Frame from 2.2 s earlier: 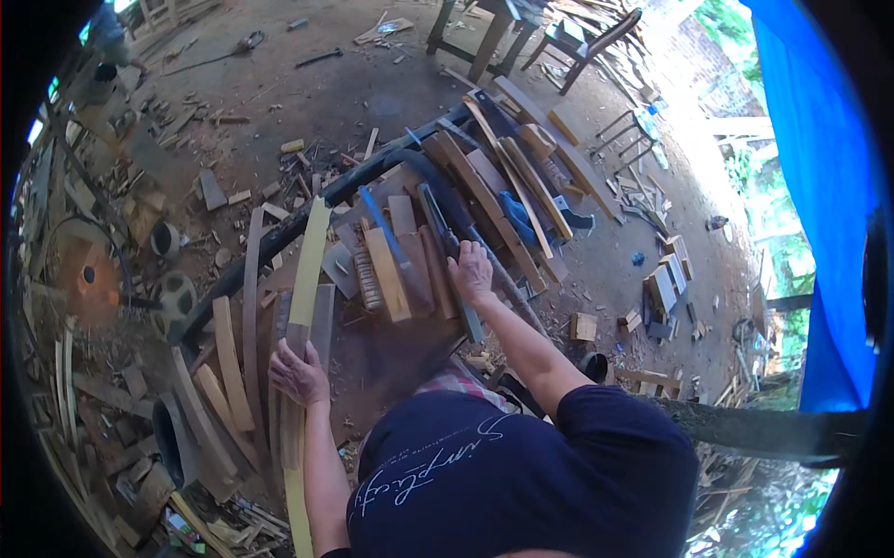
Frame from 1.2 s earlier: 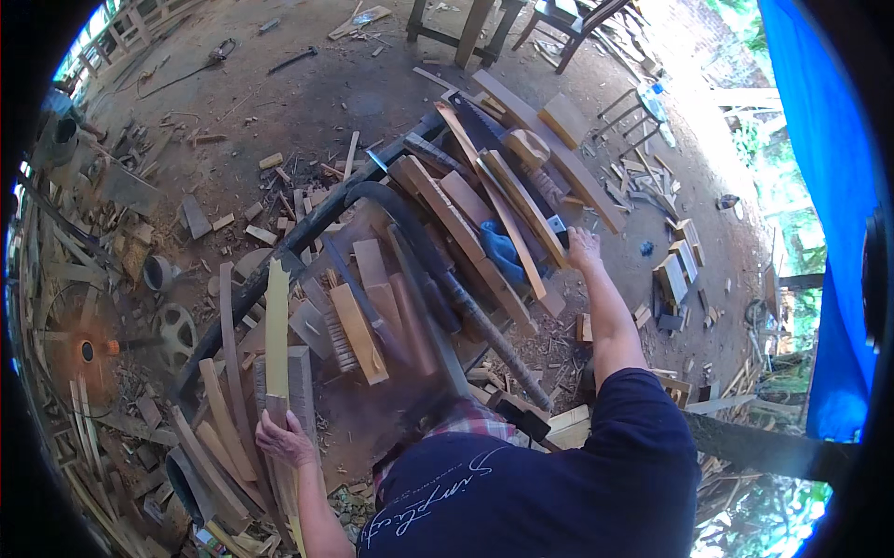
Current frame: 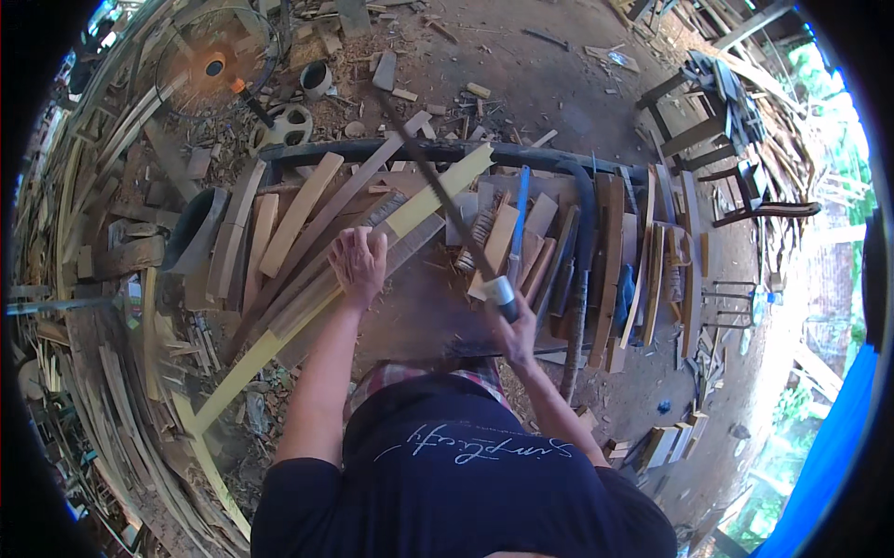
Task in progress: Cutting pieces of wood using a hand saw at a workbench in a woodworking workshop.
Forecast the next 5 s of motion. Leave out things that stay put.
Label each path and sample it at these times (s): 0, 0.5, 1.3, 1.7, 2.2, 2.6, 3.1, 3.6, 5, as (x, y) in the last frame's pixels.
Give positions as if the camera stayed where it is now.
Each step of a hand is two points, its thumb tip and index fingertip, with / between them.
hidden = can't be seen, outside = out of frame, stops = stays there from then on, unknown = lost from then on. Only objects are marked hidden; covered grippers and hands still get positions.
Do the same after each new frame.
hand saw: (450, 209) (416, 252) (416, 257) (422, 265) (415, 254) (432, 279) (453, 303) (428, 266) (410, 251)
right hand: (491, 305)/(494, 300) (462, 320)/(469, 315) (456, 323)/(467, 321) (467, 332)/(477, 331) (461, 321)/(469, 318) (479, 344)/(484, 334) (506, 373)/(508, 366) (485, 341)/(492, 331) (455, 323)/(465, 324)

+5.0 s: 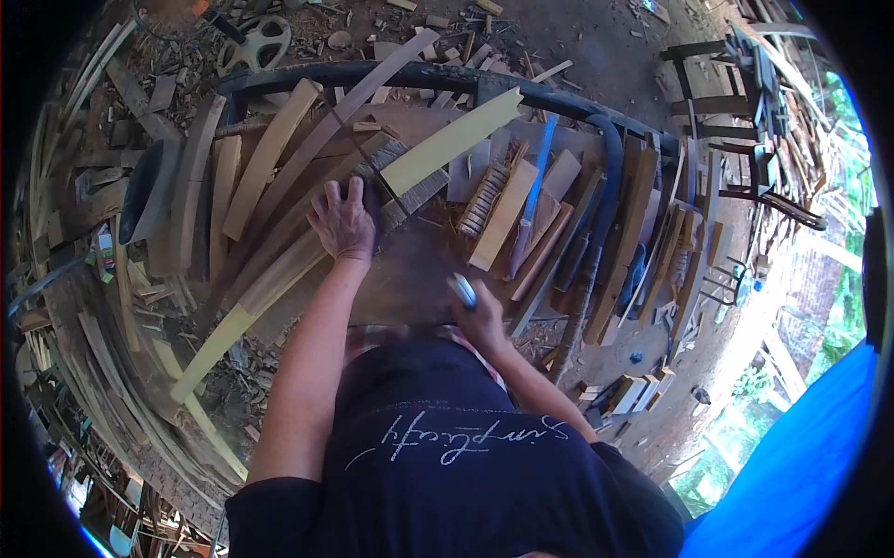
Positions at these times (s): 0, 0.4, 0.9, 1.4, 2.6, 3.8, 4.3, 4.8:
hand saw: (404, 209) (384, 185) (391, 197) (394, 199) (402, 204) (387, 194) (389, 195) (403, 213)
right hand: (452, 294)/(463, 294) (431, 266)/(446, 268) (439, 279)/(450, 280) (438, 279)/(449, 277) (448, 285)/(460, 283) (441, 275)/(452, 271) (442, 277)/(454, 275) (453, 296)/(466, 295)

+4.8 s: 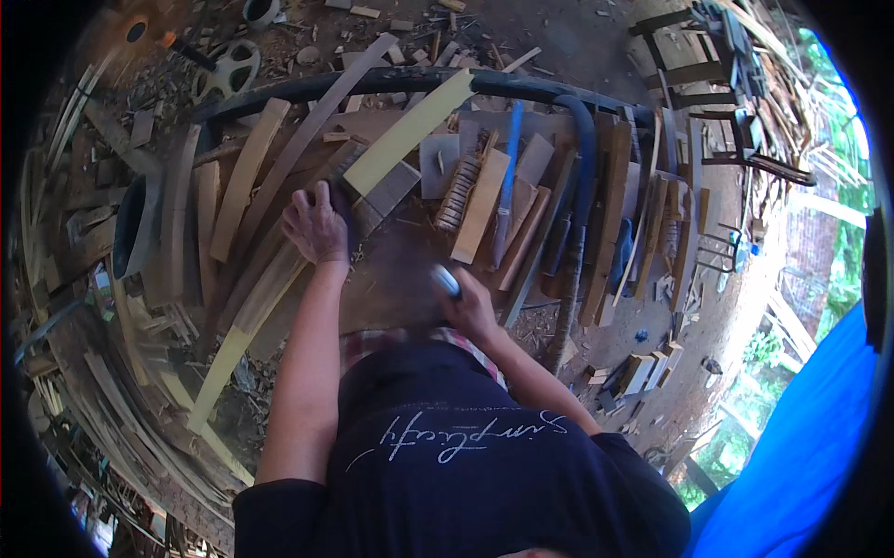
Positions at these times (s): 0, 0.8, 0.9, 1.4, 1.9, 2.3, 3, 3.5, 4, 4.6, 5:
hand saw: (381, 216) (359, 193) (369, 201) (340, 171) (397, 229) (398, 228) (344, 178) (359, 192) (357, 187) (504, 192) (541, 210)
long brown and yellow wooden plank: (306, 234) (300, 235) (301, 233) (301, 235) (302, 232) (304, 228) (300, 229) (296, 230) (262, 286) (268, 284) (262, 292)
left hand: (324, 201)/(320, 192) (318, 189)/(313, 183) (316, 191)/(311, 184) (326, 184)/(315, 183) (328, 186)/(319, 177) (321, 179)/(312, 174) (310, 184)/(304, 181) (306, 183)/(299, 180) (305, 184)/(296, 178) (355, 178)/(326, 172) (364, 176)/(334, 169)
right hand: (440, 293)/(452, 290) (413, 259)/(425, 251) (427, 270)/(439, 264) (403, 250)/(418, 244) (453, 303)/(467, 292) (450, 304)/(466, 297) (397, 253)/(410, 239) (406, 264)/(418, 254) (407, 269)/(419, 255) (509, 283)/(523, 289) (533, 295)/(539, 302)

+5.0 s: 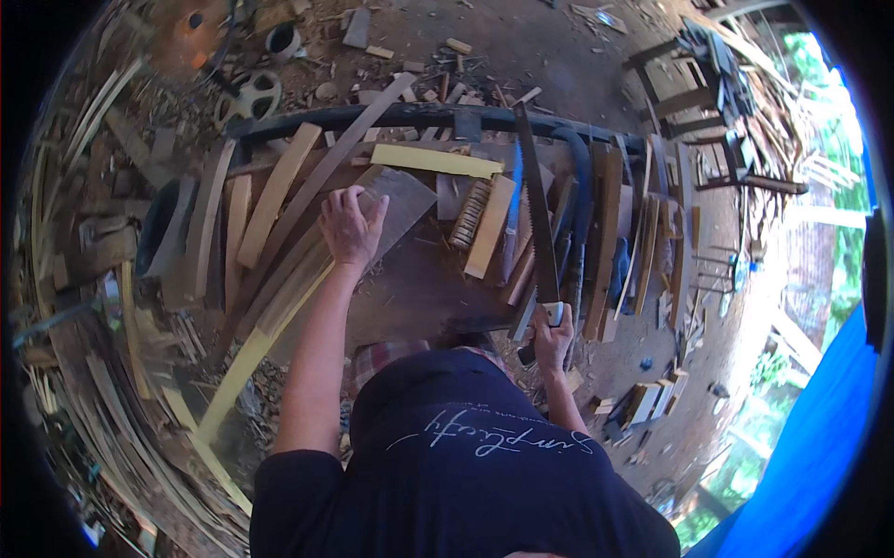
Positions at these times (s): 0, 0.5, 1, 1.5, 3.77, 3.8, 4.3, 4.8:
hand saw: (541, 223) (522, 204) (499, 187) (528, 197) (549, 198) stops
long brown and yellow wooden plank: (286, 300) (282, 314) (286, 308) (286, 319) (331, 122) (348, 112) (374, 157) (390, 203)
left hand: (385, 199)/(358, 192) (344, 248)/(324, 233) (346, 246)/(324, 229) (345, 261)/(333, 237) (384, 250)/(386, 214) (394, 233)/(392, 188) (376, 222)/(338, 202) (358, 260)/(341, 228)
right hand: (538, 307)/(544, 314) (534, 296)/(542, 301) (520, 286)/(529, 290) (543, 267)/(542, 269) (375, 300)/(377, 288) (375, 294)/(376, 283) (342, 298)/(338, 288) (319, 315)/(315, 306)

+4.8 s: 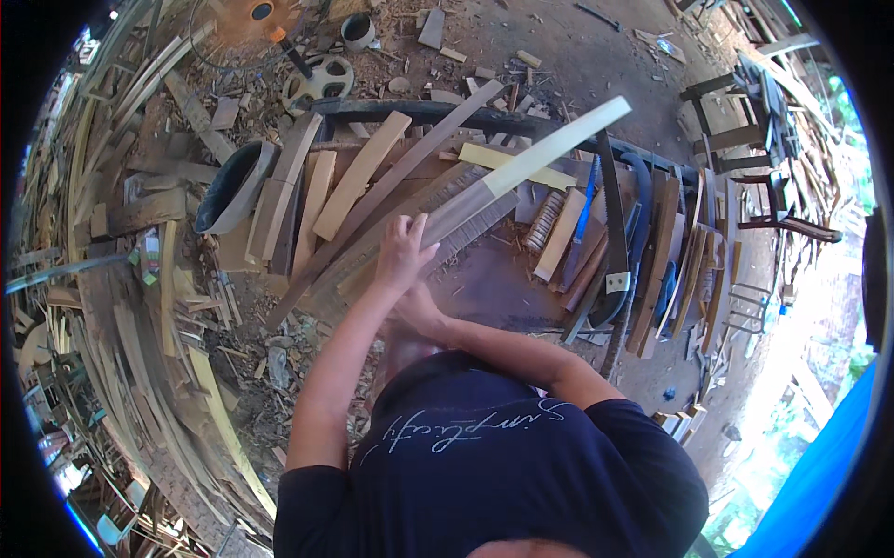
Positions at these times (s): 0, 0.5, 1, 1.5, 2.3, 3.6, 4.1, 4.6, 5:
hand saw: (615, 220) (615, 220) (615, 220) (615, 220) (615, 220) (553, 237) (483, 235) (478, 229) (467, 214)
long brown and yellow wooden plank: (471, 199) (448, 216) (454, 214) (453, 215) (454, 215) (464, 203) stops
left hand: (434, 247)/(423, 216) (428, 251)/(416, 219) (441, 236)/(431, 214) (435, 239)/(430, 219) (433, 196)/(425, 197) (436, 194)/(423, 198) (430, 197)/(420, 196) (431, 205)/(425, 203) (431, 206)/(425, 203)
right hand: (386, 295)/(383, 286) (472, 229)/(458, 196) (488, 217)/(470, 190) (491, 213)/(475, 189) (510, 241)/(513, 206) (575, 313)/(584, 311) (528, 315)/(539, 307) (514, 304)/(529, 301) (504, 280)/(516, 277)

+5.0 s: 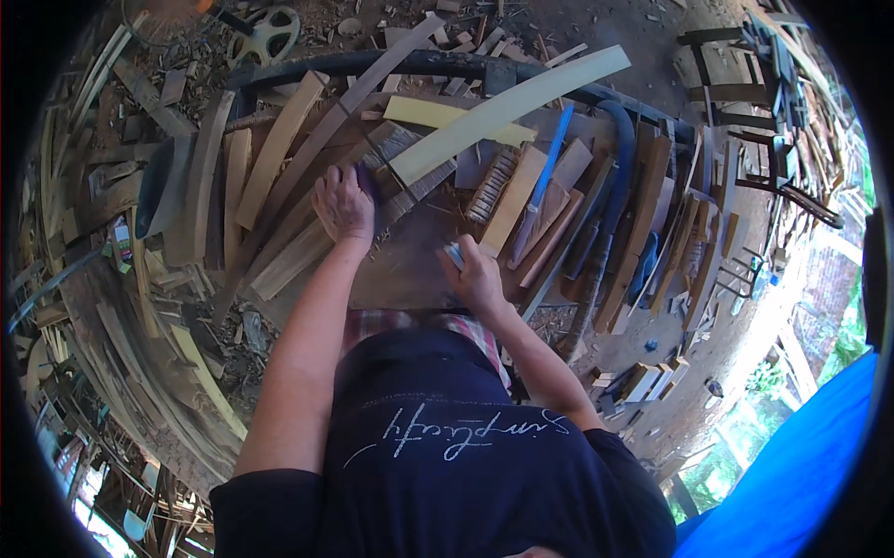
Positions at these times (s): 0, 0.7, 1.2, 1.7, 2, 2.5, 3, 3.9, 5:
hand saw: (398, 181) (418, 213) (421, 214) (416, 203) (398, 192) (398, 191) (403, 193) (491, 213) (470, 152)
left hand: (357, 174)/(350, 172) (354, 181)/(346, 175) (353, 171)/(345, 170) (352, 172)/(346, 168) (351, 173)/(346, 173) (353, 173)/(347, 174) (351, 174)/(346, 178) (353, 160)/(349, 171) (381, 139)/(378, 137)
right hand: (443, 258)/(458, 253) (475, 303)/(488, 300) (472, 298)/(486, 294) (464, 284)/(478, 279) (447, 274)/(466, 269) (451, 274)/(466, 270) (450, 276)/(465, 274) (509, 314)/(519, 311) (530, 235)/(539, 225)

